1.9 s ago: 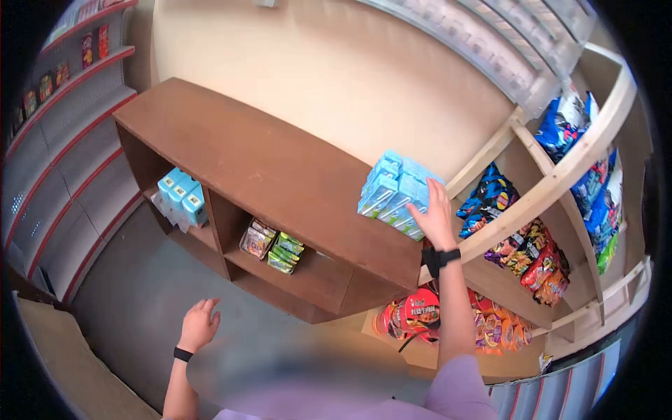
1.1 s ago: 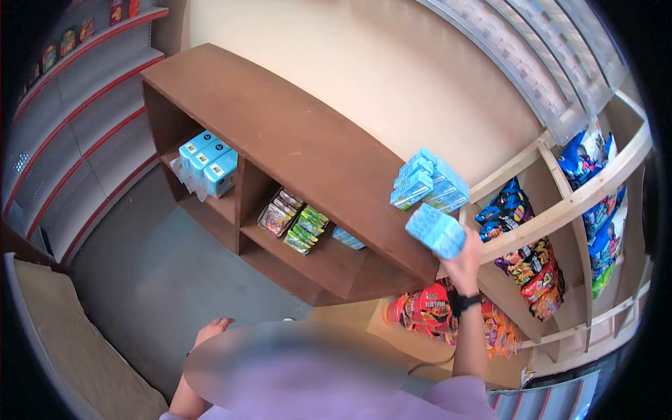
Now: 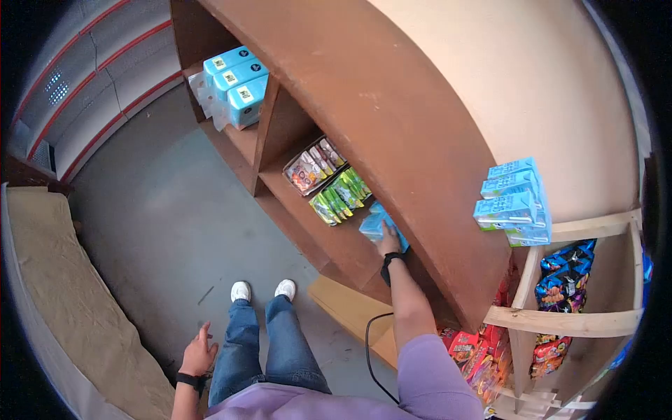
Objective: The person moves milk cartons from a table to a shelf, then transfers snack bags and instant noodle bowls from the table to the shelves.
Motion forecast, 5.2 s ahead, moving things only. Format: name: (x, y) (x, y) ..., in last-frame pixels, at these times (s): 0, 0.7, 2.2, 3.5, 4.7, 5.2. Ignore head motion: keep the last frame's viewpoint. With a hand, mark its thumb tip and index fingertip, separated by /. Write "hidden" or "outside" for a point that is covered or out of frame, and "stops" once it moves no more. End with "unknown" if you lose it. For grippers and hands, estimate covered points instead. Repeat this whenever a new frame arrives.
blue milk carton pack: (533, 223) (532, 217) (325, 293) (374, 237) stops
pair of blue milk cartons: (506, 203) (506, 203) (506, 203) (506, 203) (507, 265) (340, 263)
left hand: (216, 347)/(207, 324) (236, 311)/(233, 292) (200, 335)/(196, 319) (205, 344)/(201, 331) (204, 324)/(203, 309) (202, 346)/(199, 332)
right hand: (375, 241)/(384, 219) (554, 211)/(564, 197) (326, 311)/(348, 284) (339, 282)/(344, 262) (531, 276)/(543, 259) (346, 256)/(352, 247)

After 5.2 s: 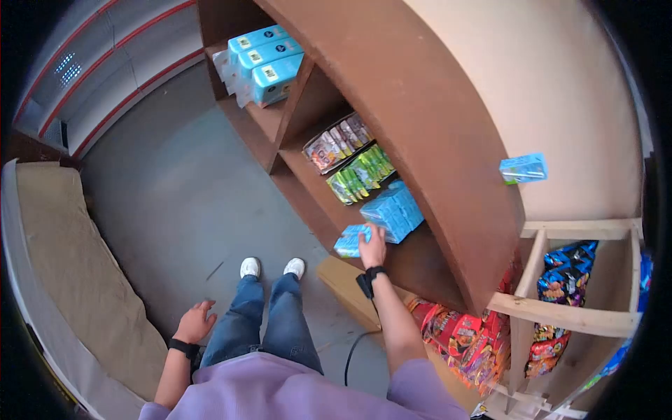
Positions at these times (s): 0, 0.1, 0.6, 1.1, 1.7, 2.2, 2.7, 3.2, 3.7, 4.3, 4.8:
pair of blue milk cartons: (354, 240) (354, 234) (355, 223) (362, 221) stops
single blue milk carton: (523, 168) (523, 168) (523, 168) (523, 168) (523, 168) (523, 168) (511, 238) (382, 249) (372, 245) (370, 243) (367, 241)
left hand: (214, 316)/(212, 303) (211, 321)/(209, 308) (226, 324)/(224, 311) (223, 319)/(221, 307) (223, 315)/(221, 303) (234, 294)/(233, 280) (227, 307)/(225, 293) (218, 319)/(217, 306) (224, 319)/(222, 308) (221, 315)/(220, 303) (215, 317)/(214, 306)
right hand: (360, 234)/(367, 226) (362, 227)/(368, 220) (360, 225)/(380, 206) (364, 236)/(385, 221) (370, 239)/(386, 228) (535, 187)/(553, 165) (516, 261)/(533, 246) (385, 254)/(395, 244) (375, 244)/(388, 230) (372, 235)/(384, 221) (364, 227)/(371, 212)

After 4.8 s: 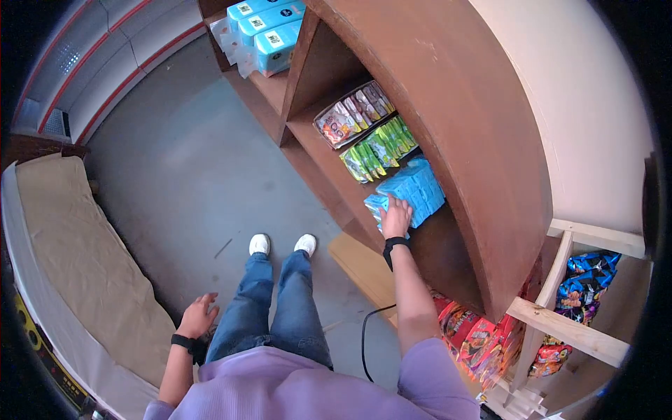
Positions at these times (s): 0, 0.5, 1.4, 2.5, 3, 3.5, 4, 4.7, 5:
single blue milk carton: (382, 225) (391, 228) (395, 229) (400, 234) stops
stack of red noodle bowls: (452, 320) (452, 320) (452, 320) (452, 320) (452, 320) (461, 313) (444, 334) (429, 356) (379, 375)
stack of red noodle bowls: (476, 336) (476, 336) (476, 336) (476, 336) (476, 336) (475, 334) (458, 349) (447, 354) (437, 349)
left hand: (216, 309)/(215, 296) (215, 308)/(213, 295) (218, 309)/(217, 295) (240, 298)/(242, 281) (375, 334)/(381, 319) (444, 317)/(432, 305) (421, 339)/(421, 320) (404, 369)/(409, 340) (335, 399)/(332, 361)
right hand: (380, 209)/(389, 193) (393, 227)/(413, 218) (401, 238)/(412, 227) (406, 327)/(414, 319) (425, 367)/(431, 362) (455, 344)/(446, 335) (441, 358)/(437, 352) (437, 361)/(433, 353) (425, 354)/(416, 344)

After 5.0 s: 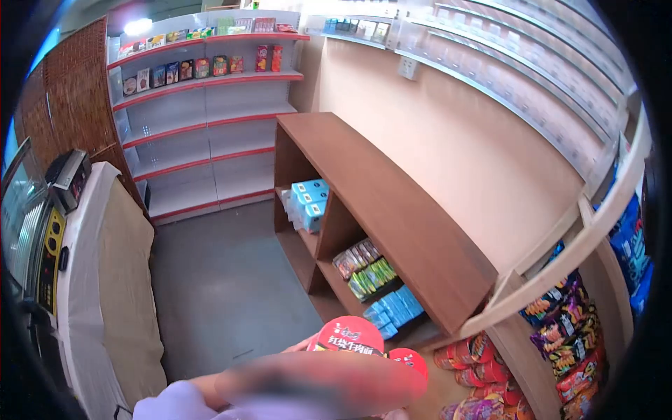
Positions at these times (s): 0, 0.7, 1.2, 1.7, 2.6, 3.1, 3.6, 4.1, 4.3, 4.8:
stack of red noodle bowls: (349, 341) (284, 138) (313, 97) (331, 98) (333, 98) (333, 99) (333, 99) (333, 99) (333, 99) hidden
stack of red noodle bowls: (407, 367) (342, 167) (346, 117) stops
left hand: (315, 363)/(319, 340) (259, 158)/(267, 148) (301, 107)/(299, 103) (320, 100)/(322, 99) (321, 98)/(325, 100) (315, 97)/(317, 101) (295, 128)/(301, 133) (286, 219)/(293, 227) (288, 243)/(295, 252) (359, 333)/(369, 338)
right hand: (401, 379)/(392, 374) (341, 187)/(334, 190) (347, 126)/(351, 127) (345, 114)/(351, 117) (347, 113)/(356, 117) (349, 116)/(355, 124) (339, 167)/(342, 169) (264, 334)/(272, 334) (265, 358)/(273, 357) outside

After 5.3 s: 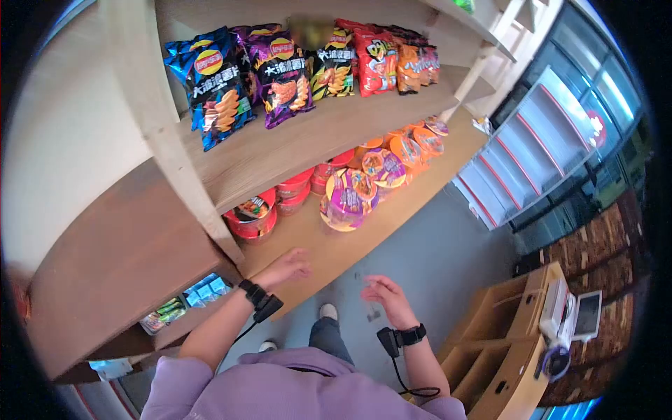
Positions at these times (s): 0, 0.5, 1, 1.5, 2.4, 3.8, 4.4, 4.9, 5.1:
stack of red noodle bowls: (252, 214) (252, 214) (252, 214) (252, 214) (272, 226) hidden hidden hidden hidden
stack of purple noodle bowls: (348, 198) (346, 202) (333, 227) (333, 221) (356, 212) hidden hidden (360, 209) (360, 209)
left hand: (309, 265)/(310, 253) (329, 215)/(321, 214) (317, 244)/(305, 236) (270, 239)/(271, 237) (265, 251)/(264, 247) unknown
right hand: (375, 285)/(368, 279) (395, 206)/(391, 200) (360, 222)/(356, 221) (349, 231)/(348, 229) (375, 223)/(373, 219) (87, 388)/(80, 378) (60, 328)/(59, 325) (75, 358)/(72, 351) (108, 360)/(102, 349)

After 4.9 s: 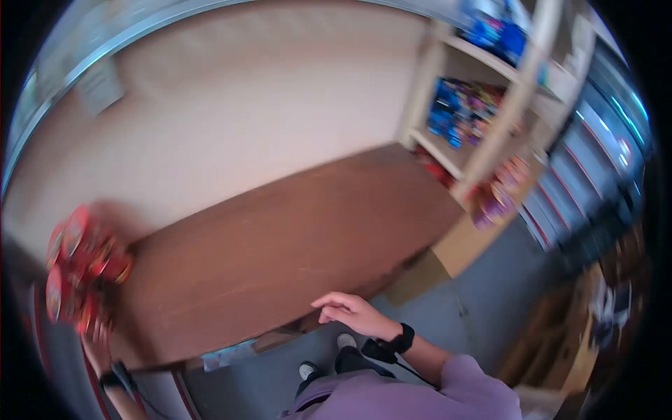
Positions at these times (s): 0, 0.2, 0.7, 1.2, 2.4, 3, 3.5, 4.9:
stack of red noodle bowls: (450, 196) (450, 196) (450, 196) (450, 198) (273, 307) (100, 301) (101, 297) hidden
stack of purple noodle bowls: (491, 205) (491, 205) (491, 205) (491, 205) hidden hidden hidden (476, 212)
left hand: (82, 331)/(88, 320) (114, 332)/(116, 321) (303, 308)/(272, 299) (380, 387)/(345, 388) outside outside (248, 400)/(244, 393) (469, 262)/(467, 256)
right hand: (332, 308)/(320, 302) (428, 276)/(420, 267) (469, 218)/(464, 217) (457, 193)/(449, 197) (318, 296)/(303, 302) (120, 288)/(118, 277) (337, 305)/(322, 301) (488, 222)/(483, 221)

